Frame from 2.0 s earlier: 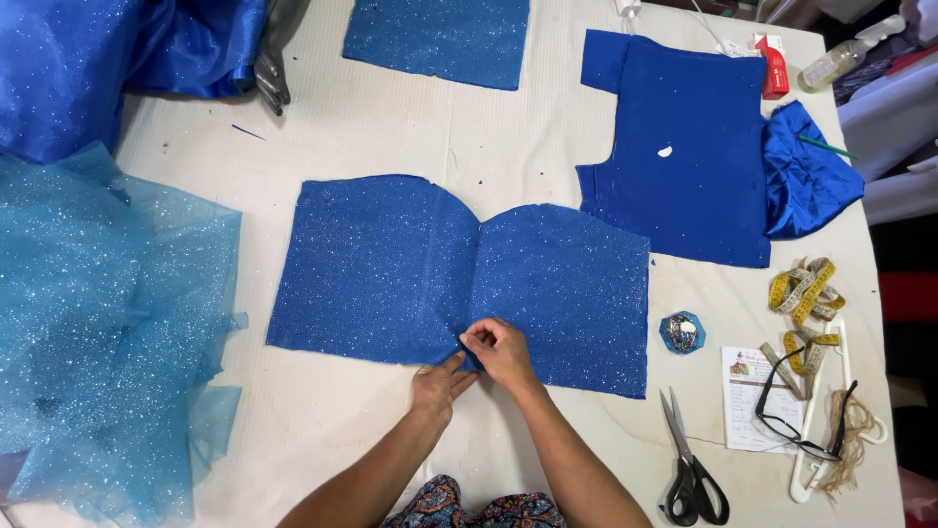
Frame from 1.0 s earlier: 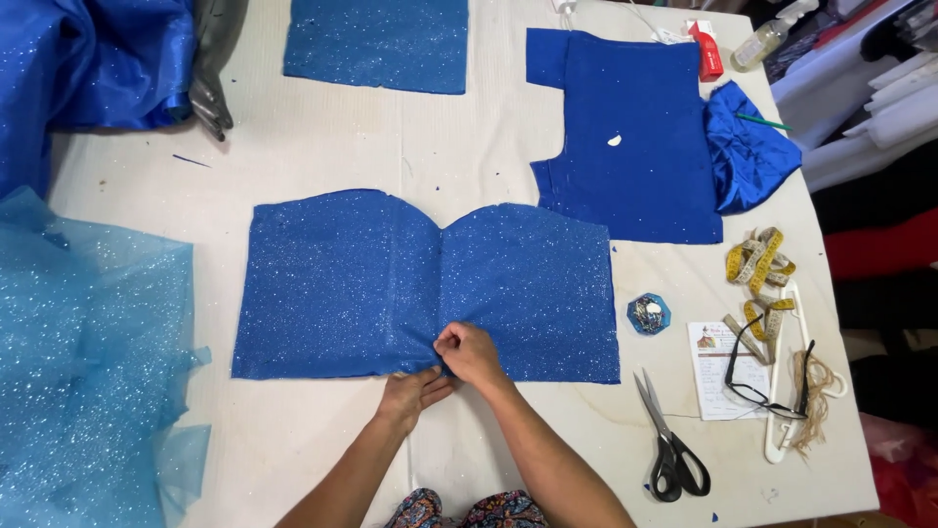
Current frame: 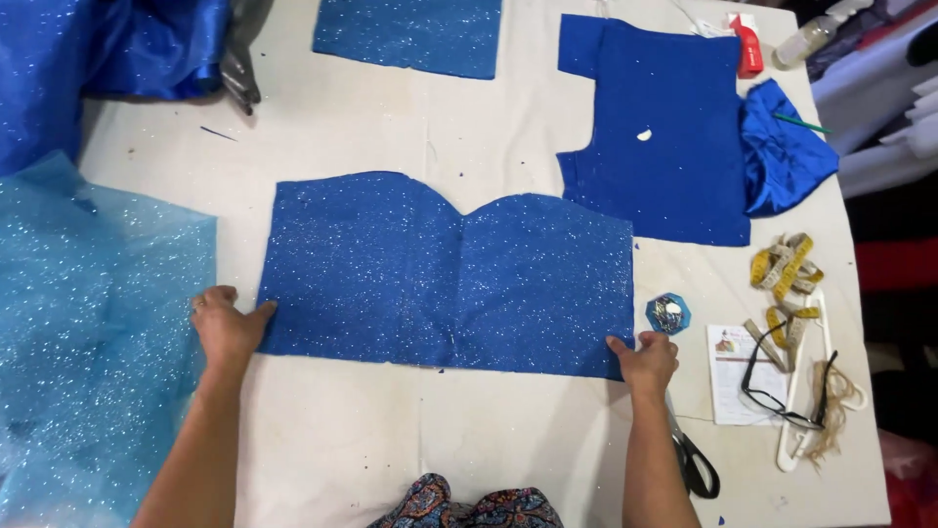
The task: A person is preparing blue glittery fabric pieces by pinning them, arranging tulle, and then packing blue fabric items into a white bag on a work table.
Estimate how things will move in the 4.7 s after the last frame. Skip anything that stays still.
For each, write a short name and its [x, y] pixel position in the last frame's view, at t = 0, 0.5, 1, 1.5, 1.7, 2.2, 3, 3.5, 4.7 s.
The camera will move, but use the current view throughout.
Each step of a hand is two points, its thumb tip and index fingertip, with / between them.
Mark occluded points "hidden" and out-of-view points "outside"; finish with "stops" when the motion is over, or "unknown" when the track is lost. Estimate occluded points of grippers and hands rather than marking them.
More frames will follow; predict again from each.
blue glittery sweetheart bodice piece: [450, 285] [447, 284] [421, 346] [408, 374] [404, 361] [404, 361] [404, 361] [404, 361] [412, 359]
left hand: [270, 308]/[233, 299] [286, 294]/[271, 289] [250, 360]/[234, 363] [414, 383]/[406, 337] [440, 367]/[430, 315] [434, 344]/[437, 308] [585, 346]/[598, 313] [592, 366]/[612, 331] [585, 286]/[587, 280]
right hand: [613, 342]/[640, 339] [615, 327]/[634, 335] [611, 378]/[614, 389] [590, 392]/[604, 383] [516, 369]/[535, 340] [569, 327]/[579, 309] [668, 309]/[671, 306] [681, 306]/[680, 303] [605, 307]/[616, 309]

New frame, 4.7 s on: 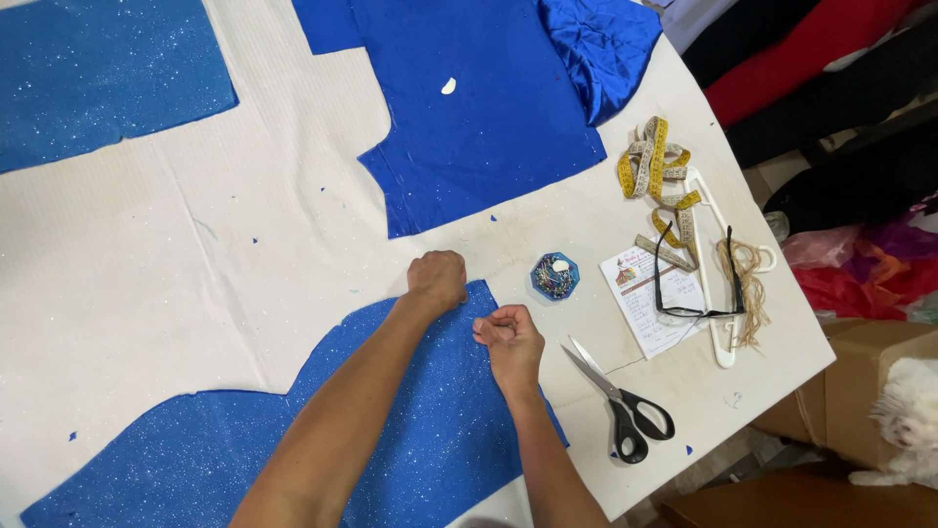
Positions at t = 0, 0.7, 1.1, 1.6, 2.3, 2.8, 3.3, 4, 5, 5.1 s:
blue glittery sweetheart bodice piece: [322, 455] [324, 451] [325, 449] [329, 445] [332, 441] [335, 440] [304, 467] stops
left hand: [458, 294]/[457, 287] [467, 296]/[467, 288] [471, 303]/[473, 297] [472, 302]/[475, 295] [466, 303]/[475, 295] [463, 298]/[473, 286] [467, 410]/[463, 367] [528, 472]/[534, 427] [536, 463]/[552, 441] [534, 449]/[549, 439]
right hand: [476, 324]/[489, 320] [481, 318]/[498, 321] [472, 321]/[490, 325] [471, 326]/[484, 325] [473, 332]/[484, 326] [476, 321]/[486, 328] [554, 292]/[555, 289] [567, 285]/[564, 284] [590, 293]/[585, 281] [604, 298]/[595, 288]

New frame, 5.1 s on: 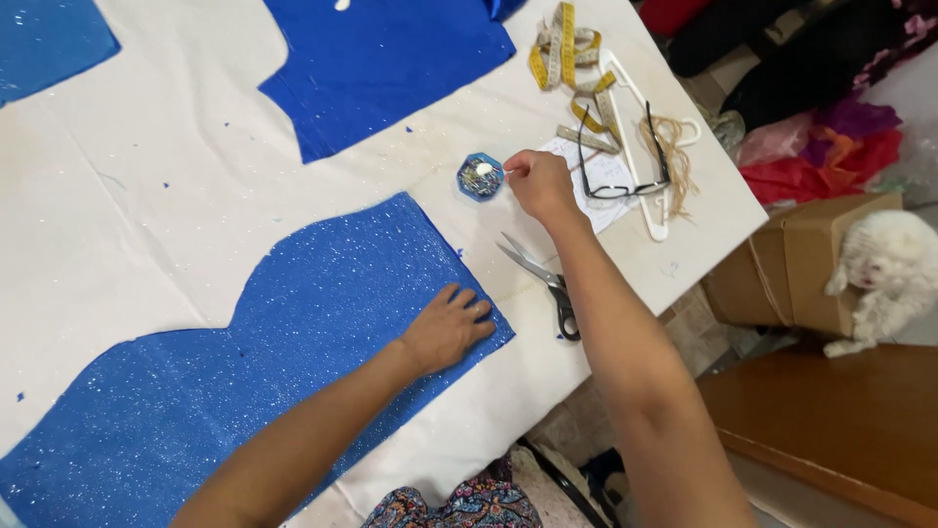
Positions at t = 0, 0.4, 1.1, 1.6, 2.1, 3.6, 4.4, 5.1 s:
blue glittery sweetheart bodice piece: [258, 399] [256, 398] [253, 399] [253, 400] [255, 398] [255, 404] [240, 440] [240, 438]
left hand: [475, 338]/[490, 329] [492, 313]/[498, 318] [487, 313]/[500, 303] [470, 328]/[482, 315] [469, 327]/[478, 318] [490, 315]/[501, 309] [383, 461]/[377, 391] outside
right hand: [515, 180]/[506, 171] [528, 340]/[521, 330] [493, 347]/[501, 345] [488, 350]/[493, 350] [483, 349]/[490, 350] [482, 339]/[512, 318] [464, 338]/[500, 333] [483, 219]/[486, 205]

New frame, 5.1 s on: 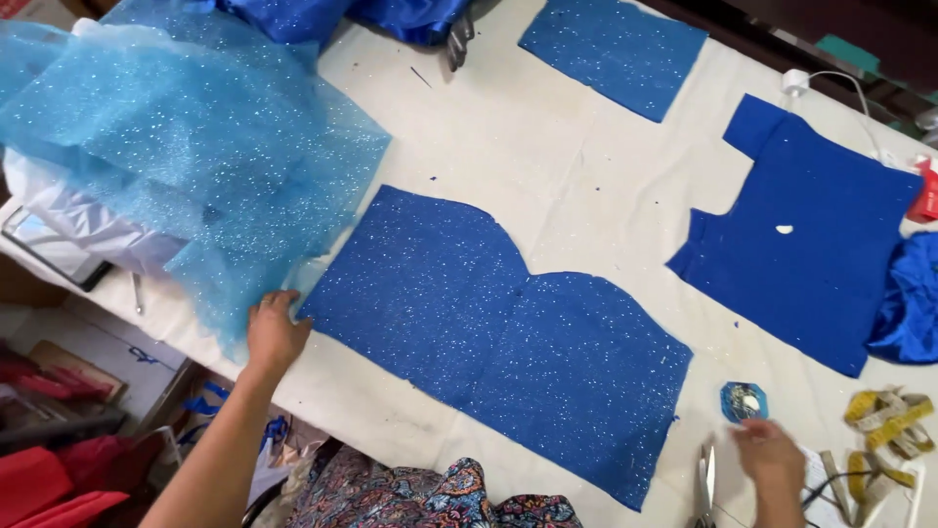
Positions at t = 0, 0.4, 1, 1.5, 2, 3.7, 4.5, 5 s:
blue glittery sweetheart bodice piece: [498, 342] [498, 342] [498, 342] [498, 342] [500, 333] [531, 288] [658, 107] [630, 139]
heap of light blue glitter tulle: [205, 154] [214, 155] [265, 171] stops
left hand: [308, 318]/[297, 291] [274, 292]/[263, 255] [332, 384]/[341, 375] [338, 306]/[333, 288] [367, 292]/[356, 265] unknown
right hand: [731, 432]/[740, 427] [742, 391]/[749, 396] [743, 402]/[740, 400] [732, 392]/[735, 389] [667, 394]/[698, 409] [730, 385]/[743, 403] [830, 206]/[834, 224] [757, 225]/[768, 239]

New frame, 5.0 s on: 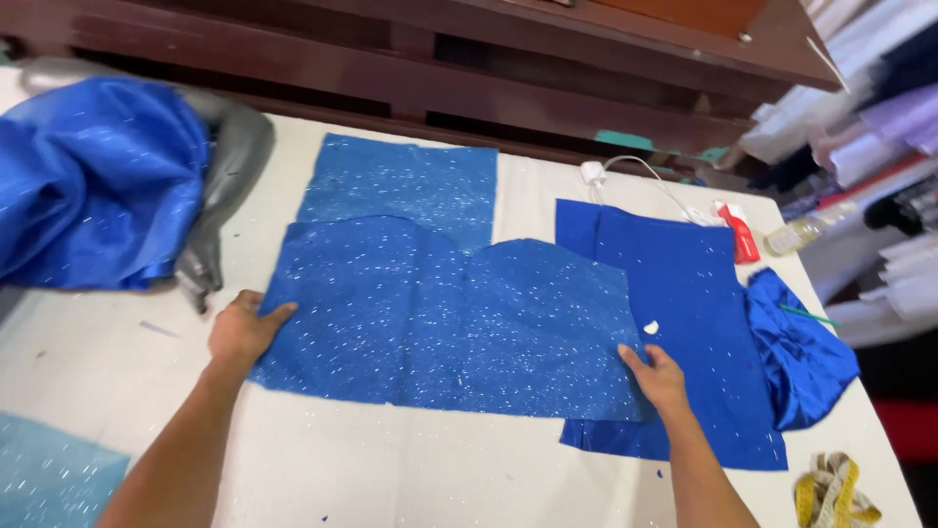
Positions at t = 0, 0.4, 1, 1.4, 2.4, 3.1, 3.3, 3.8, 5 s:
blue glittery sweetheart bodice piece: [451, 323] [455, 352] stops
left hand: [288, 306]/[266, 301] [208, 469]/[185, 428] outside outside outside outside outside outside outside
right hand: [619, 349]/[634, 350] [611, 456]/[635, 426] unknown

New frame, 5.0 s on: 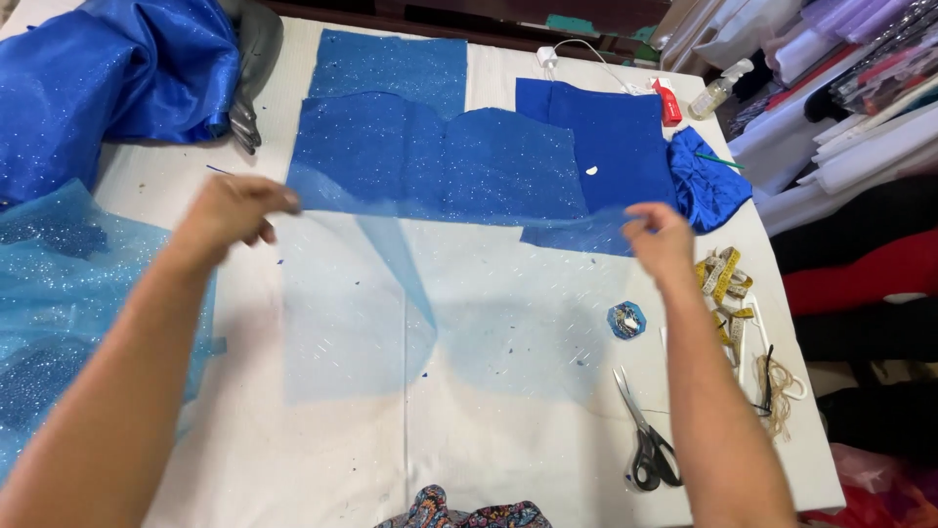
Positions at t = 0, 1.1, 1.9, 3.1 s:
sheer light blue tulle bodice piece: [447, 286] [416, 365] stops
left hand: [284, 204]/[291, 199] [226, 434]/[242, 429] [226, 436]/[244, 418] [334, 497]/[347, 457]
right hand: [631, 227]/[627, 210] [607, 414]/[600, 410] [599, 434]/[593, 432] [505, 462]/[494, 453]

